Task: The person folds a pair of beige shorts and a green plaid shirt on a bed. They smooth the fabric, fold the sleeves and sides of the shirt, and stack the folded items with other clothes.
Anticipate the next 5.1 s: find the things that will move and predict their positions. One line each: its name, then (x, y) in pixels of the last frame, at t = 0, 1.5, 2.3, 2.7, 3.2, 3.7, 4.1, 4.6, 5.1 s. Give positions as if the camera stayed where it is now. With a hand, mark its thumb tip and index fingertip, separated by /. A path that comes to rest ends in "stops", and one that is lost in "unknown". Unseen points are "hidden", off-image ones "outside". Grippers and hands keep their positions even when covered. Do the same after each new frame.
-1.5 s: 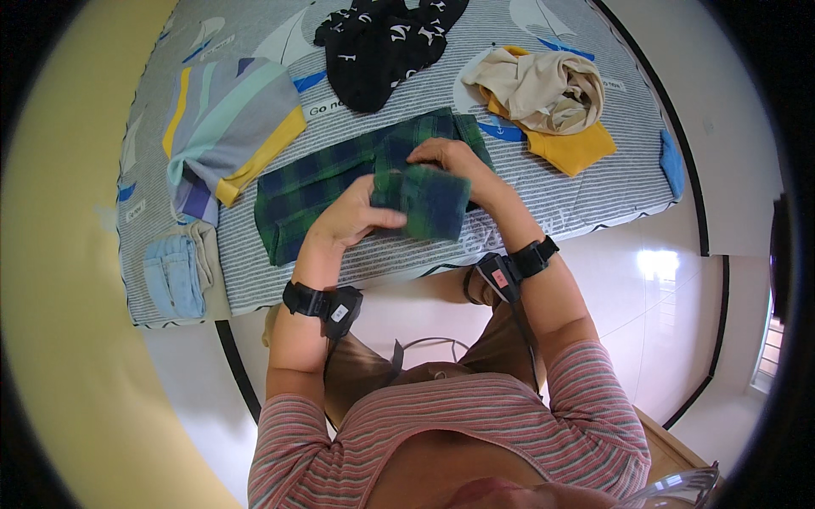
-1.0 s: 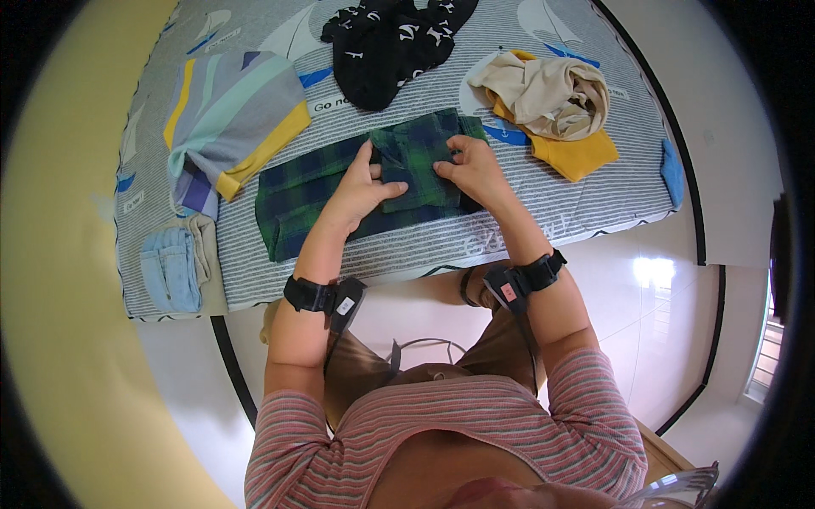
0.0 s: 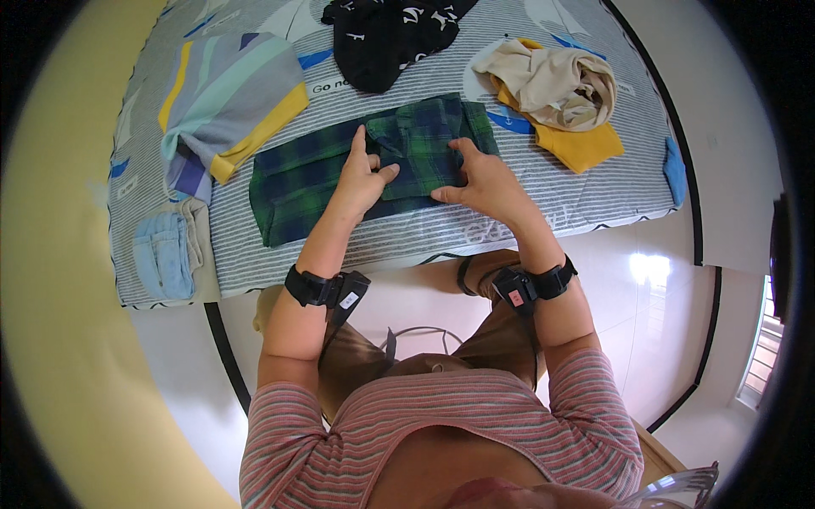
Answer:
green plaid shirt: (376, 165) (376, 166) (372, 167) (372, 166) (362, 164) (307, 175) (304, 174) (309, 183) (314, 180)
left hand: (395, 169)/(359, 131) (417, 175)/(411, 127) (433, 178)/(412, 130) (432, 163)/(399, 126) (359, 130)/(384, 115) (334, 192)/(341, 173) (293, 165)/(308, 146) (253, 195)/(249, 179) (297, 210)/(285, 193)
right hand: (442, 193)/(455, 148) (423, 173)/(414, 132) (474, 135)/(467, 139) (494, 120)/(462, 119) (446, 122)/(410, 112) (314, 196)/(310, 160) (318, 200)/(307, 161) (316, 214)/(305, 178) unknown

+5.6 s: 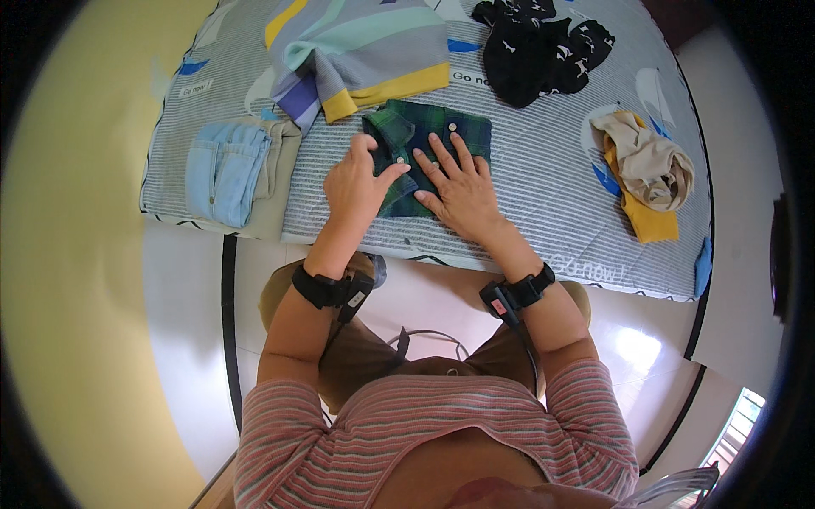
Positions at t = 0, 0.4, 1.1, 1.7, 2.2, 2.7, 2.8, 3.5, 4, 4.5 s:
green plaid shirt: (427, 158) (422, 159) (422, 159) (427, 166) (412, 184) (411, 191) (412, 191) (468, 174) stops
left hand: (404, 170)/(375, 149) (416, 175)/(406, 137) (362, 143)/(346, 126) (374, 183)/(358, 147) (355, 179)/(346, 154) (355, 158)/(345, 145) (345, 159)/(340, 154) (409, 129)/(411, 120) (408, 129)/(407, 124) (393, 105)/(388, 95)
right hand: (420, 193)/(421, 152) (419, 196)/(418, 155) (434, 167)/(438, 130) (473, 153)/(478, 135) (456, 173)/(461, 165) (451, 173)/(465, 160) (451, 168)/(467, 153) (512, 162)/(527, 151) (505, 149)/(511, 149) (511, 143)/(519, 137)

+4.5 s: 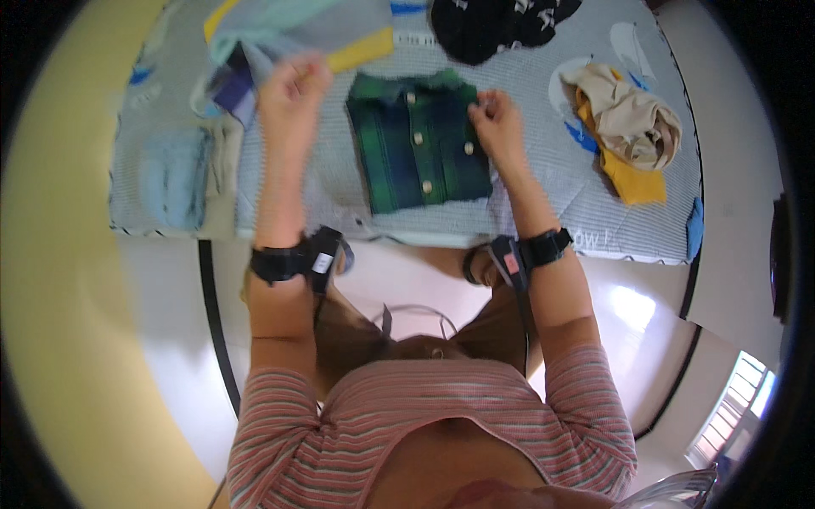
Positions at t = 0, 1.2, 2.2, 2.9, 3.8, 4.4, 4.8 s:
left hand: (319, 83)/(315, 73) (296, 102)/(310, 90) (353, 102)/(349, 99) (358, 128)/(363, 135) (389, 127)/(384, 91) (356, 113)/(352, 93) (347, 106)/(350, 100)
right hand: (466, 105)/(475, 97) (465, 100)/(473, 99) (467, 104)/(465, 103) (470, 127)/(474, 142) (445, 119)/(451, 82) (444, 129)/(449, 96) (463, 104)/(471, 103)

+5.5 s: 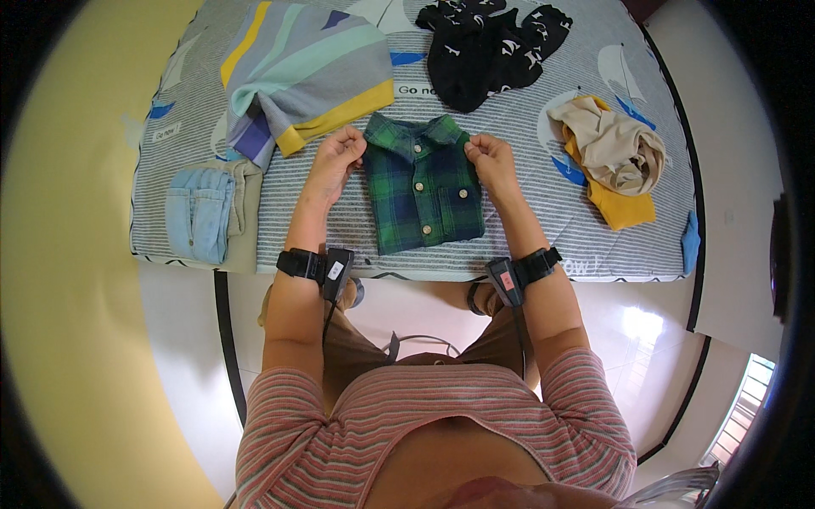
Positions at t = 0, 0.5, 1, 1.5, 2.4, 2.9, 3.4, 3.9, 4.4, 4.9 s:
left hand: (365, 140)/(363, 143) (366, 147)/(362, 148) (365, 146)/(360, 145) (357, 145)/(355, 134) (391, 161)/(391, 143) (402, 161)/(401, 145) (415, 184)/(397, 145) (398, 163)/(385, 132) (358, 172)/(363, 167) (368, 187)/(374, 187)
right hand: (465, 144)/(463, 149) (470, 145)/(473, 144) (411, 202)/(424, 150) (413, 207)/(426, 156) (414, 208)/(429, 154) (415, 207)/(433, 157) (415, 207)/(436, 153) (427, 202)/(452, 145) (443, 204)/(453, 168) (474, 183)/(476, 190)

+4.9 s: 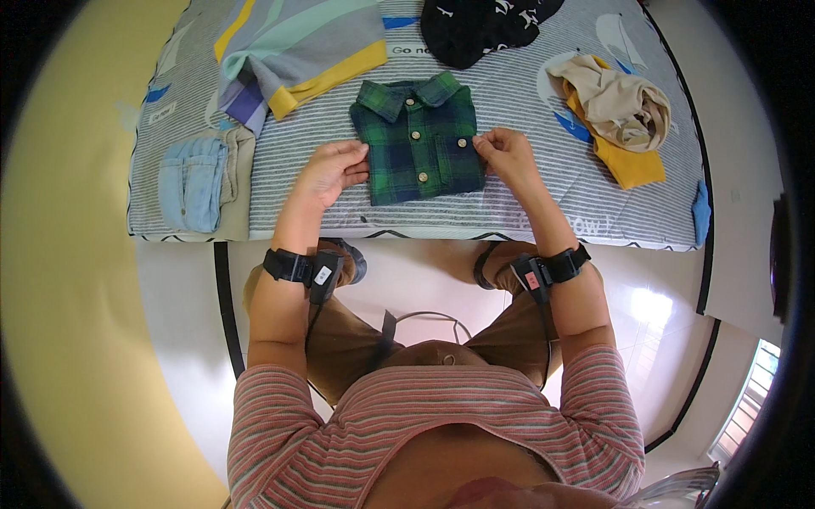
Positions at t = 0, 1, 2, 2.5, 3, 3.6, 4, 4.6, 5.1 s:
left hand: (364, 145)/(370, 146) (369, 151)/(361, 148) (376, 155)/(370, 167) (374, 158)/(365, 168) (385, 176)/(371, 182) (374, 164)/(371, 170) (372, 160)/(369, 168) (368, 160)/(358, 168) (402, 144)/(386, 101)
right hand: (474, 140)/(478, 148) (471, 145)/(484, 155) (475, 173)/(489, 179) (479, 173)/(495, 179) (478, 181)/(494, 184) (479, 180)/(497, 182) (473, 160)/(489, 176) (475, 163)/(493, 176) (454, 136)/(457, 99)

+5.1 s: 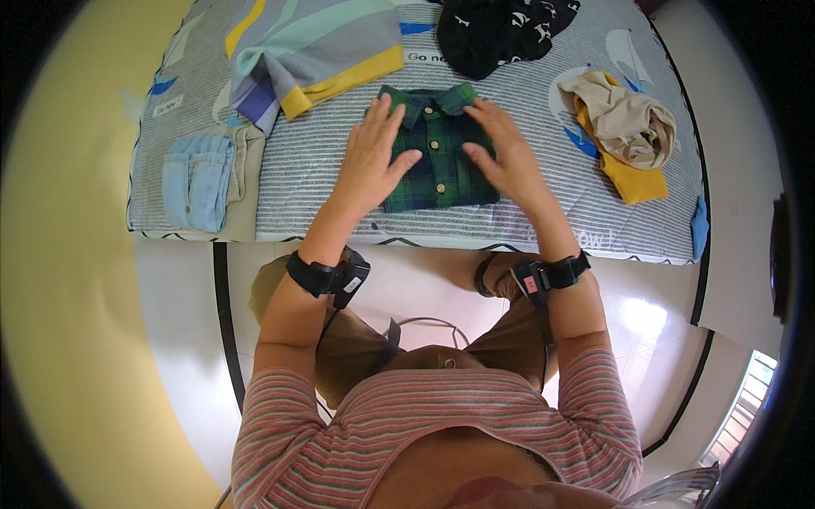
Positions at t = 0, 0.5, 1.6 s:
left hand: (415, 152)/(401, 109) (429, 159)/(413, 122) (357, 118)/(360, 122)
right hand: (468, 147)/(472, 110) (443, 154)/(452, 123) (565, 171)/(570, 159)

